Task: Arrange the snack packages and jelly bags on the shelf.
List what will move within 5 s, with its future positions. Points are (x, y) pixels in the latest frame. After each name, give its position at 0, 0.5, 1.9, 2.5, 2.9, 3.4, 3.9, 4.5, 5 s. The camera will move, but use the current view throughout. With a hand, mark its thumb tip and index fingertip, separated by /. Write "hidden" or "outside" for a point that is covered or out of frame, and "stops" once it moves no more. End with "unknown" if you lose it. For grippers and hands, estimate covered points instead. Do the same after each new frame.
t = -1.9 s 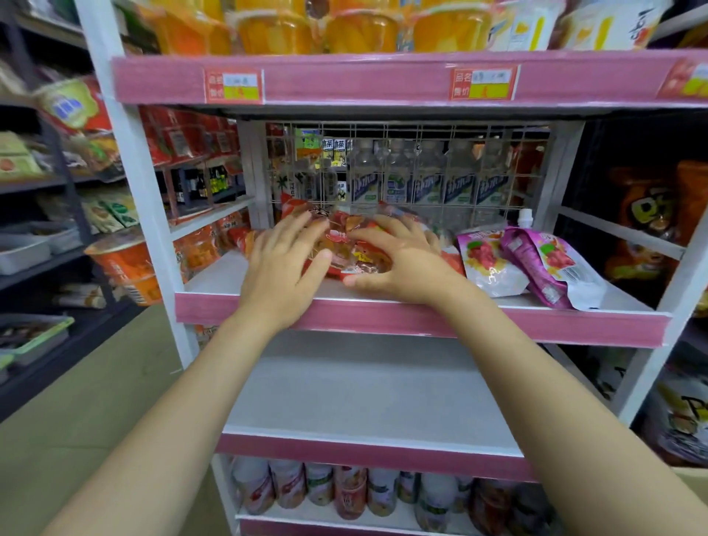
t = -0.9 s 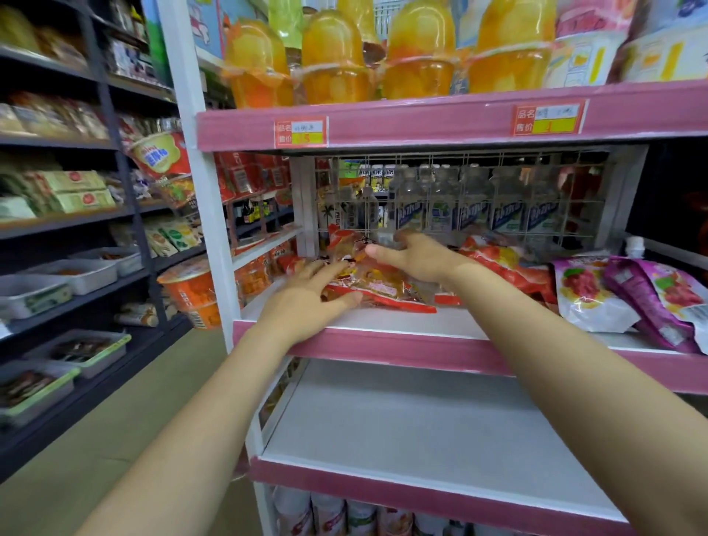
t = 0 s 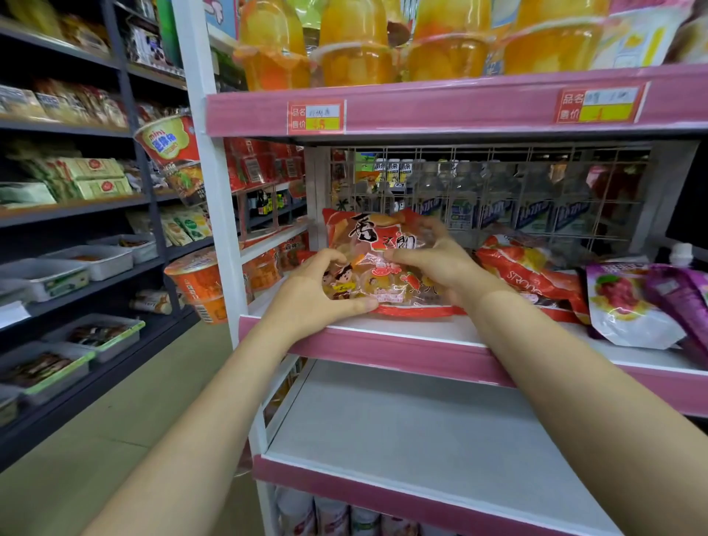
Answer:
orange jelly bag with red trim: hidden hidden (353, 281) (352, 281) (343, 276) (346, 279) (341, 259) (365, 246) (367, 245)
orange jelly bag with red trim: (382, 263) (379, 269) (460, 285) (482, 285) stops
left hand: (378, 301)/(350, 260) (376, 295)/(348, 249) (374, 305)/(347, 292) (353, 290)/(325, 255) (358, 297)/(320, 258) (355, 305)/(331, 277) (337, 246)/(300, 246) (366, 256)/(311, 220) (374, 265)/(340, 234)
right hand: (382, 254)/(410, 221) (377, 264)/(396, 213) (398, 293)/(431, 293) (358, 244)/(391, 275) (332, 257)/(362, 257) (341, 268)/(367, 266) (364, 246)/(365, 214) (366, 254)/(399, 215) (383, 235)/(398, 231)

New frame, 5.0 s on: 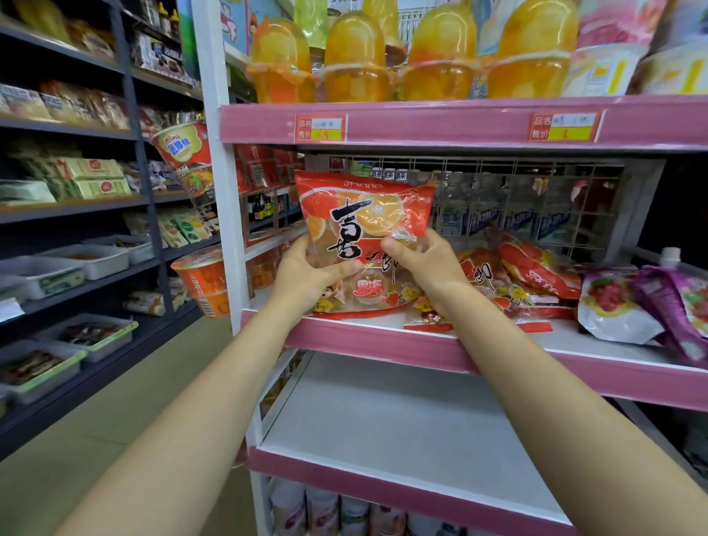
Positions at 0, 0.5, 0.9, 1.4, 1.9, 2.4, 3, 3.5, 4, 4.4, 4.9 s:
orange jelly bag with red trim: (363, 245) (361, 245) (343, 269) (326, 264) (324, 264) (339, 270) (339, 270) (339, 270) (339, 270) hidden hidden
orange jelly bag with red trim: (478, 287) (478, 287) (478, 287) (478, 287) (478, 287) (449, 289) (442, 294) (445, 254) (420, 250) (342, 255) (331, 270)
left hand: (368, 263)/(338, 236) (357, 276)/(325, 236) (333, 279)/(327, 262) (334, 279)/(324, 267) (340, 284)/(326, 271) (412, 294)/(394, 270) (441, 283)/(395, 258) (442, 270)/(381, 218) (415, 263)/(377, 227) (337, 250)/(295, 208) (335, 288)/(318, 244)
right hand: (378, 236)/(391, 233) (363, 254)/(385, 236) (342, 275)/(354, 241) (322, 282)/(324, 255) (336, 283)/(338, 247) (443, 259)/(457, 256) (480, 268)/(487, 300) (469, 260)/(476, 240) (456, 242)/(474, 232) (342, 245)/(365, 244) (338, 289)/(346, 260)

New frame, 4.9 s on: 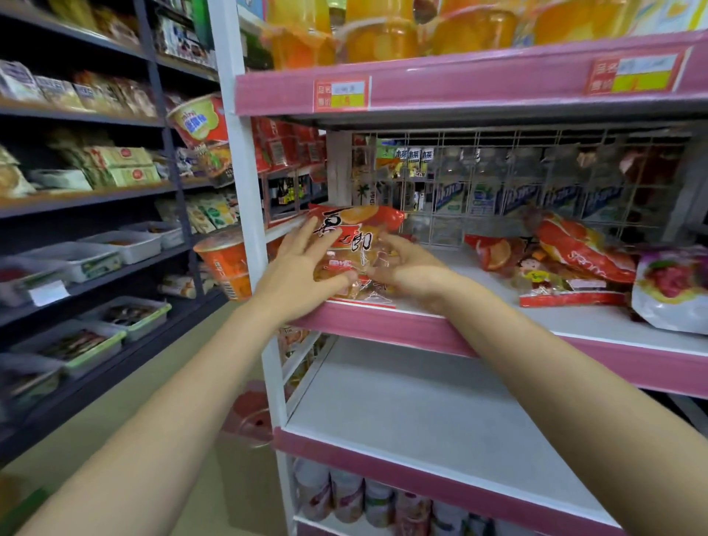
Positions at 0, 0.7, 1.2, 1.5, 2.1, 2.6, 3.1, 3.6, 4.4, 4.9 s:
red bag of pastel jelly cups: (582, 246) (582, 246) (582, 246) (582, 246) (582, 246) (582, 246) (552, 243) (536, 242) (496, 258) (468, 248)
orange jelly bag with cartoon figure: (544, 275) (544, 275) (544, 275) (544, 275) (544, 275) (544, 275) (544, 275) (544, 275) (489, 298) (451, 289)
left hand: (359, 271)/(341, 225) (372, 285)/(363, 239) (364, 266)/(346, 228) (359, 265)/(357, 231) (342, 255)/(344, 229) (470, 273)/(460, 252) (487, 286)/(468, 269) (490, 277)/(469, 251) (469, 260)/(479, 245) (471, 252)/(460, 219)
right hand: (361, 272)/(370, 242) (361, 272)/(369, 227) (364, 296)/(370, 235) (363, 282)/(370, 219) (347, 274)/(352, 229) (507, 266)/(517, 204) (547, 248)/(547, 243) (535, 265)/(541, 257) (497, 267)/(544, 245) (450, 280)/(496, 219)

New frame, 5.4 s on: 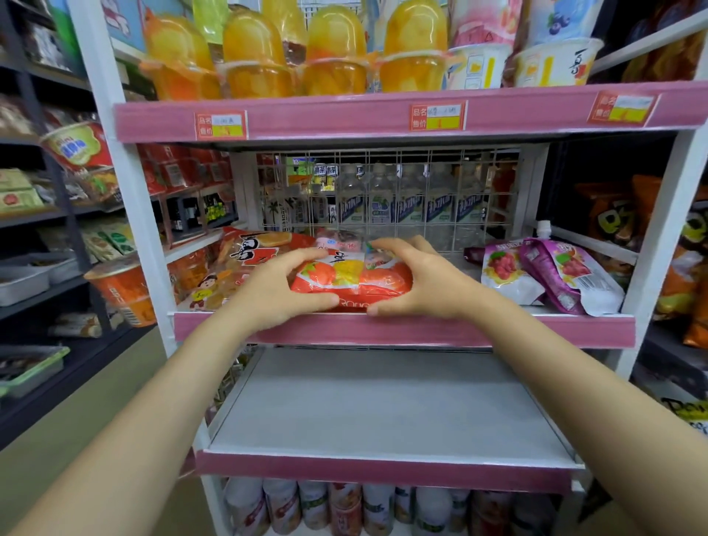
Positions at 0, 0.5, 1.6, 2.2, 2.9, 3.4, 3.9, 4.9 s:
red bag of pastel jelly cups: (350, 274) (364, 224) (353, 274) (358, 259) (350, 267) (341, 270) (330, 269) (353, 265)
left hand: (337, 296)/(330, 251) (333, 217)/(318, 198) (342, 220)/(305, 230) (368, 275)/(342, 230) (337, 287)/(325, 246) (337, 292)/(310, 240) (306, 256)/(312, 239) (437, 282)/(427, 259)
right hand: (369, 312)/(372, 243) (398, 218)/(413, 207) (347, 246)/(375, 228) (356, 233)/(387, 228) (357, 242)/(397, 245) (311, 267)/(318, 235) (306, 275)/(313, 237) (507, 247)/(544, 218)

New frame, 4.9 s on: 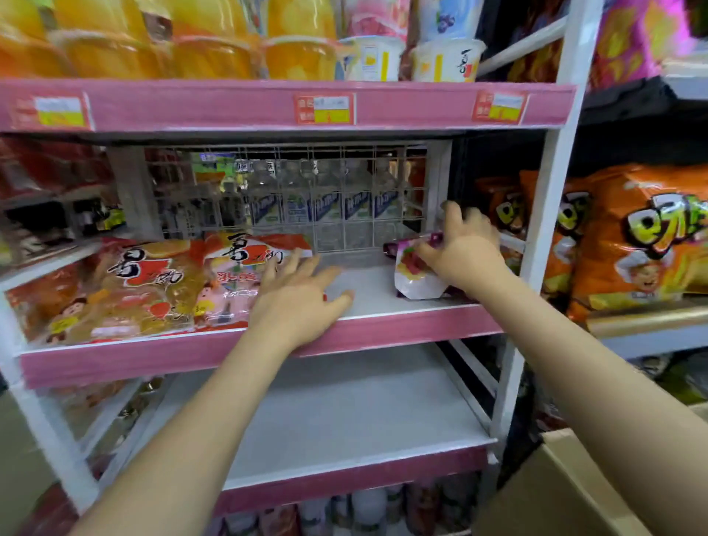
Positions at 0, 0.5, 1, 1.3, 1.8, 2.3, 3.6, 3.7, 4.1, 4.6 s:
purple and white grape jelly pouch: (418, 267) (358, 281) (369, 293) stops
pink and white spouted jelly pouch: (454, 260) (395, 277) (384, 267) (378, 274) (369, 260) (399, 248) (333, 265) (346, 268) (364, 282) (352, 267)
left hand: (350, 283)/(342, 260) (353, 283)/(337, 259) (348, 273)/(332, 245) (353, 276)/(339, 267) (348, 274)/(338, 260) (371, 272)/(356, 263) (323, 257)/(310, 245) (326, 256)/(322, 249) (326, 293)/(311, 273) (315, 293)/(307, 274)
right hand: (417, 242)/(448, 212) (366, 267)/(380, 243) (355, 246)/(398, 230) (359, 260)/(359, 267) (348, 230)/(363, 238) (373, 220)/(379, 223) (349, 230)/(349, 224) (333, 240)/(331, 247) (352, 248)/(369, 258) (342, 236)/(359, 242)

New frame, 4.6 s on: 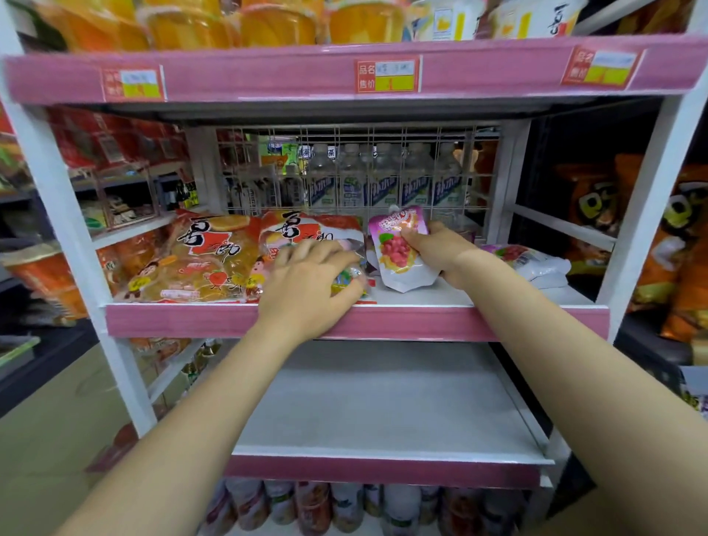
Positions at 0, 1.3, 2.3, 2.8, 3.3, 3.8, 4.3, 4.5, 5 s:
purple and white grape jelly pouch: (418, 277) (418, 277) hidden hidden (451, 245) stops
pink and white spouted jelly pouch: (403, 250) (418, 270) (418, 270) hidden hidden hidden hidden hidden hidden
pink and white spouted jelly pouch: (529, 265) (514, 269) (402, 216) (407, 253) stops
left hand: (362, 277)/(356, 257) (406, 282)/(393, 255) (412, 226)/(407, 228) (407, 256)/(403, 209) (415, 272)/(403, 223) (417, 269)/(404, 224) stops
right hand: (395, 221)/(414, 229) (475, 246)/(501, 224) (435, 197)/(410, 223) (406, 241)/(422, 258) (461, 241)/(458, 237) (447, 253)/(456, 239) (478, 249)/(472, 250) (435, 253)/(448, 228) (458, 250)/(473, 247)

